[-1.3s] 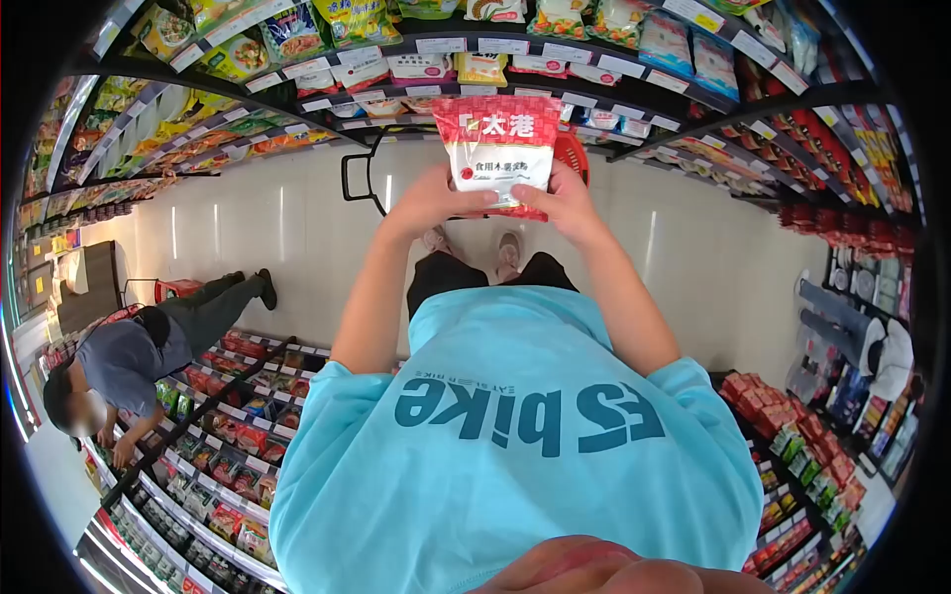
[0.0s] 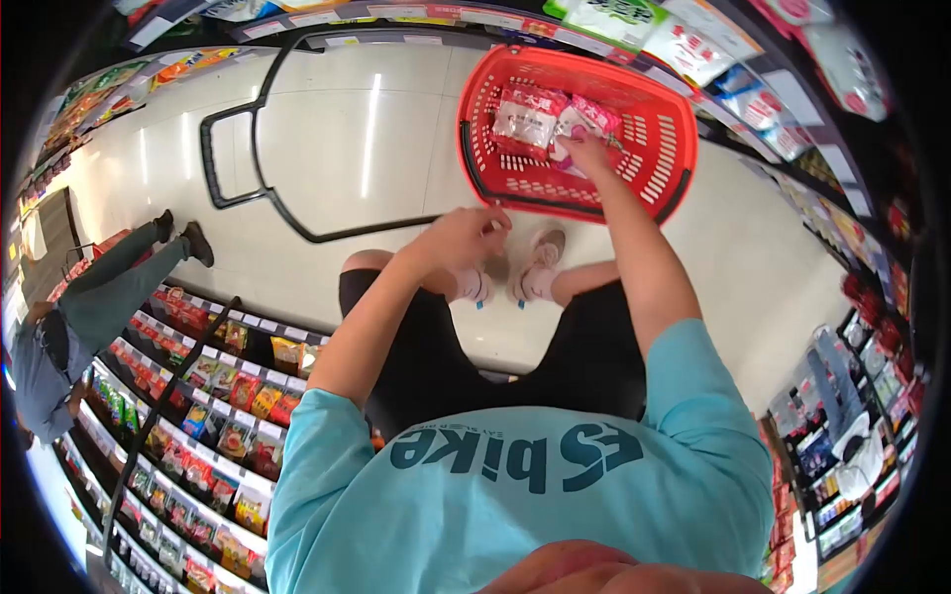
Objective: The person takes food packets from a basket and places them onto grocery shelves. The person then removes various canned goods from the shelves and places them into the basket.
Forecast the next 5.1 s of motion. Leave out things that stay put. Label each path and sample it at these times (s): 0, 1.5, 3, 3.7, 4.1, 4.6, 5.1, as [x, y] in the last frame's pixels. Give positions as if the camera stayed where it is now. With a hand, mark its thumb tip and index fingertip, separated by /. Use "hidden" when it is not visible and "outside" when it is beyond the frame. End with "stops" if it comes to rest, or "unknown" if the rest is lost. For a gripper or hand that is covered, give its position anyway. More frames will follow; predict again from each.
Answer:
red-and-white starch packet: [528, 120] [501, 194] hidden hidden hidden hidden hidden
red-and-white starch packet: hidden hidden [473, 103] [473, 103] [484, 107] [206, 163] hidden
left hand: [500, 236]/[505, 228] [470, 251]/[408, 173] unknown
right hand: [555, 138]/[571, 141] [513, 219]/[511, 206] [267, 138]/[290, 118] [532, 126]/[548, 130] [516, 121]/[523, 122] [408, 188]/[413, 143] unknown

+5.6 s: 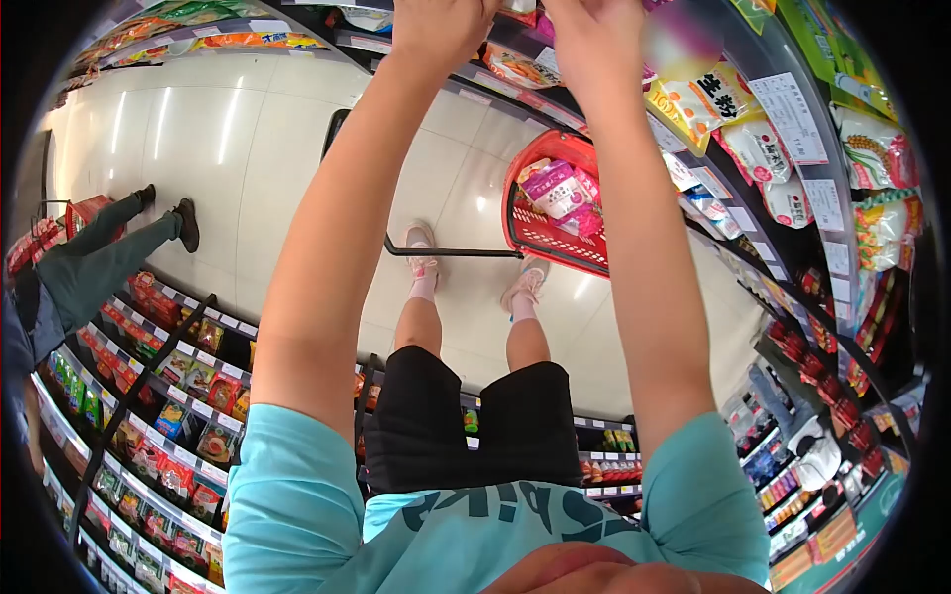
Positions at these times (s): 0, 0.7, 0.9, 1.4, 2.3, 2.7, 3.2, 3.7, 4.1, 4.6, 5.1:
purple-and-white flour packet: [559, 190] [559, 190] [559, 190] [557, 189] [560, 237] [601, 171] [609, 65] [614, 59] [637, 78] hidden hidden
left hand: outside outside [534, 64]/[512, 13] [514, 338]/[518, 327] [570, 257]/[563, 240] [593, 203]/[578, 170] [603, 34]/[601, 8] [632, 43]/[608, 14] [653, 40]/outside [678, 46]/outside [615, 286]/[622, 259]
right hand: outside [545, 292]/[544, 283] [563, 254]/[568, 248] [558, 200]/[562, 206] [578, 285]/[583, 266] [604, 208]/[610, 181] [633, 57]/[645, 34] [628, 57]/[638, 41] [670, 49]/[675, 72] [697, 243]/[672, 239] [608, 238]/[604, 238]

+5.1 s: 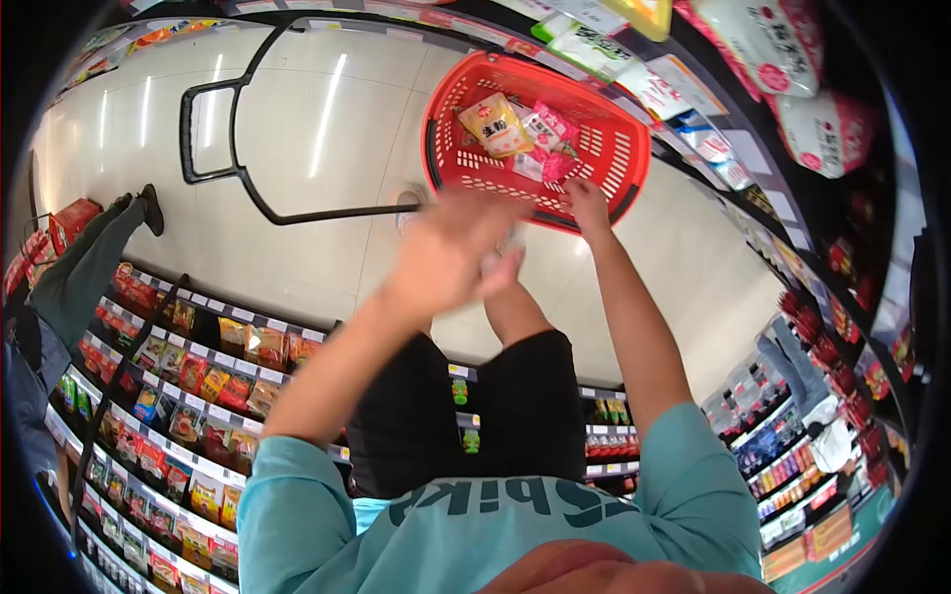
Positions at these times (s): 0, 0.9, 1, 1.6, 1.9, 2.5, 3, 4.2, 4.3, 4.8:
pink-and-white rice flour packet: [547, 128] [552, 155] [551, 180] [657, 225] [762, 128] [758, 117] hidden hidden hidden [741, 74]
pink-and-white rice flour packet: [542, 165] [542, 165] [542, 165] [542, 165] [542, 165] [542, 165] [542, 165] [550, 178] [578, 204] [742, 245]
left hand: [511, 250]/[519, 205] [470, 289]/[475, 276] [470, 256]/[463, 231] [654, 257]/[644, 211] [792, 139]/[769, 60] [793, 119]/[825, 84] [775, 95]/[790, 50] [512, 234]/[512, 206] [532, 218]/[537, 180] [726, 273]/[716, 214]
right hand: [566, 181]/[563, 182] [549, 167]/[557, 162] [556, 200]/[560, 188] [684, 226]/[681, 205] [833, 130]/[826, 110] [820, 91]/[817, 77] [741, 208]/[731, 199] [562, 191]/[558, 200] [573, 220]/[569, 226] [737, 254]/[739, 231]

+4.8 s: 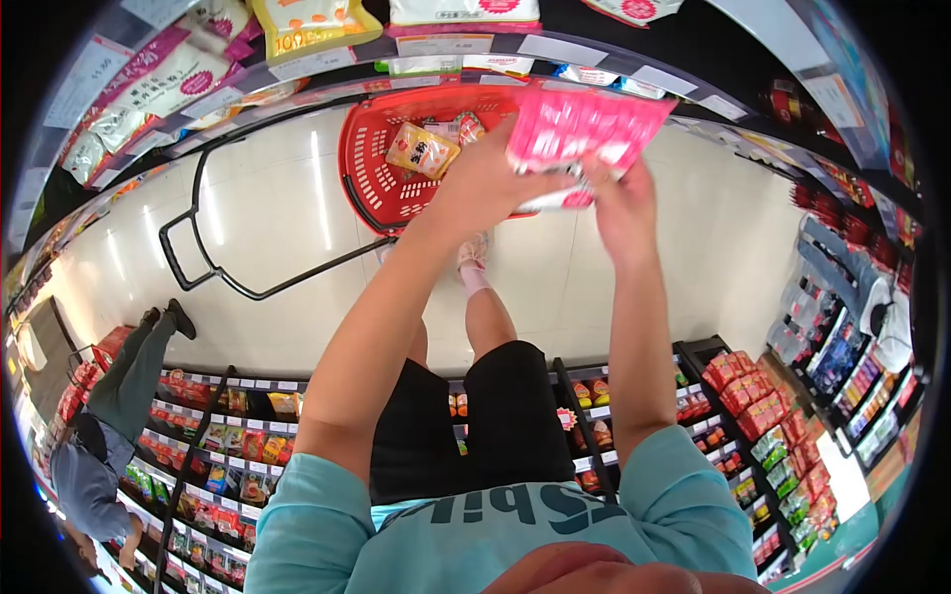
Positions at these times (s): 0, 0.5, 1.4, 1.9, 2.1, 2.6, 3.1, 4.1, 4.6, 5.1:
pink-and-white rice flour packet: [580, 144] [610, 24] outside stops
yellow starch packet: [422, 150] [422, 150] [422, 150] [413, 151] [415, 153] [398, 202] [376, 182] [409, 257] [402, 257] [412, 245]
left hand: [569, 182]/[543, 131] [603, 90]/[629, 23] [460, 321]/[458, 296] [436, 344]/[437, 333] [431, 335]/[429, 323] [367, 250]/[371, 231] [352, 239]/[347, 210] [353, 266]/[353, 234] [349, 259]/[351, 240] [407, 267]/[414, 272]
right hand: [585, 157]/[590, 132] [639, 4]/outside [488, 100]/[500, 70] [431, 163]/[450, 142] [431, 163]/[446, 152] [412, 241]/[411, 225] [400, 203]/[398, 189] [418, 234]/[406, 205] [413, 232]/[403, 201] [444, 237]/[444, 242]

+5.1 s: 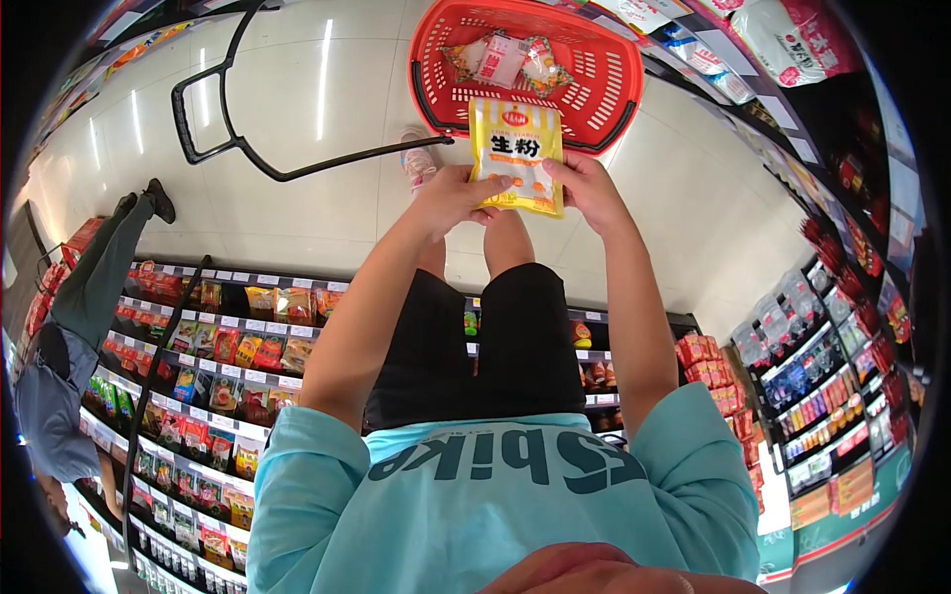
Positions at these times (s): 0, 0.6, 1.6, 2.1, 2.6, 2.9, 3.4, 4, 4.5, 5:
yellow starch packet: [517, 156] [543, 149] hidden hidden hidden hidden outside stops
white MSG packet with red circle: [499, 59] [499, 59] [499, 59] [499, 59] [499, 59] [507, 61] [530, 442] [610, 585] [631, 552] outside
right hand: [547, 157]/[538, 162] [542, 187]/[540, 172] outside [572, 51]/[571, 58] [479, 62]/[524, 64] [505, 59]/[508, 63] [495, 423]/[504, 398] [638, 587]/[635, 546] [647, 529]/[620, 514] [613, 581]/[611, 548]

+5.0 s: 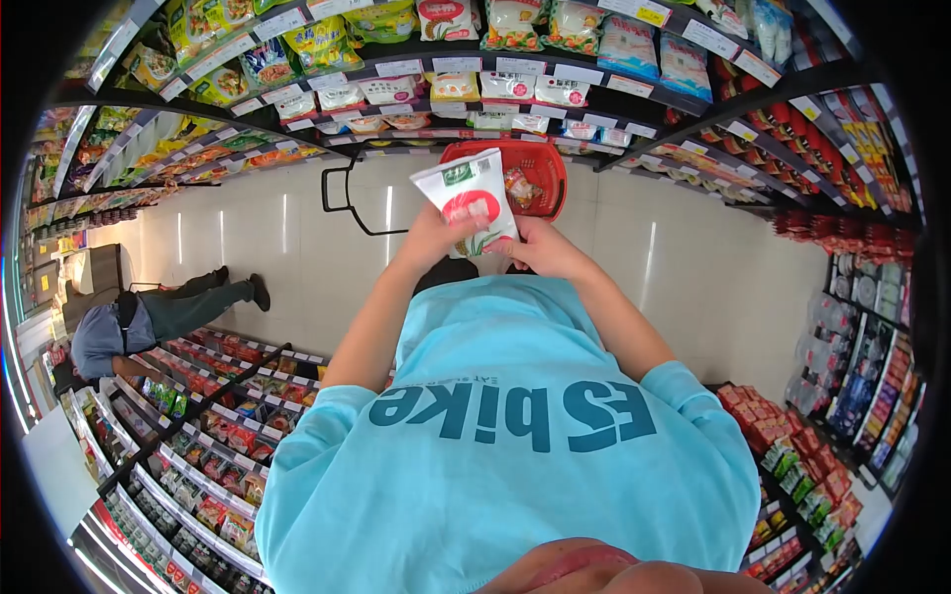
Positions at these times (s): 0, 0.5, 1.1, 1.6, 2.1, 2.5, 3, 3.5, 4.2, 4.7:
white MSG packet with red circle: [471, 203] [457, 212] [452, 114] [455, 117] [446, 194] [438, 183] [497, 173] [453, 59] hidden hidden
left hand: [485, 220]/[478, 198] [457, 220]/[453, 211] [486, 266]/[487, 269] [490, 272]/[491, 278] [440, 225]/[442, 218] [435, 217]/[435, 200] [467, 192]/[464, 174] [456, 64]/[448, 61] [472, 12]/outside [475, 83]/[460, 60]
right hand: [491, 243]/[494, 245] [457, 233]/[457, 217] [451, 121]/[459, 117] [453, 124]/[470, 126] [443, 202]/[446, 197] [435, 202]/[439, 195] [502, 173]/[500, 163] [536, 150]/[532, 143] [531, 198]/[520, 203] [510, 201]/[507, 208]

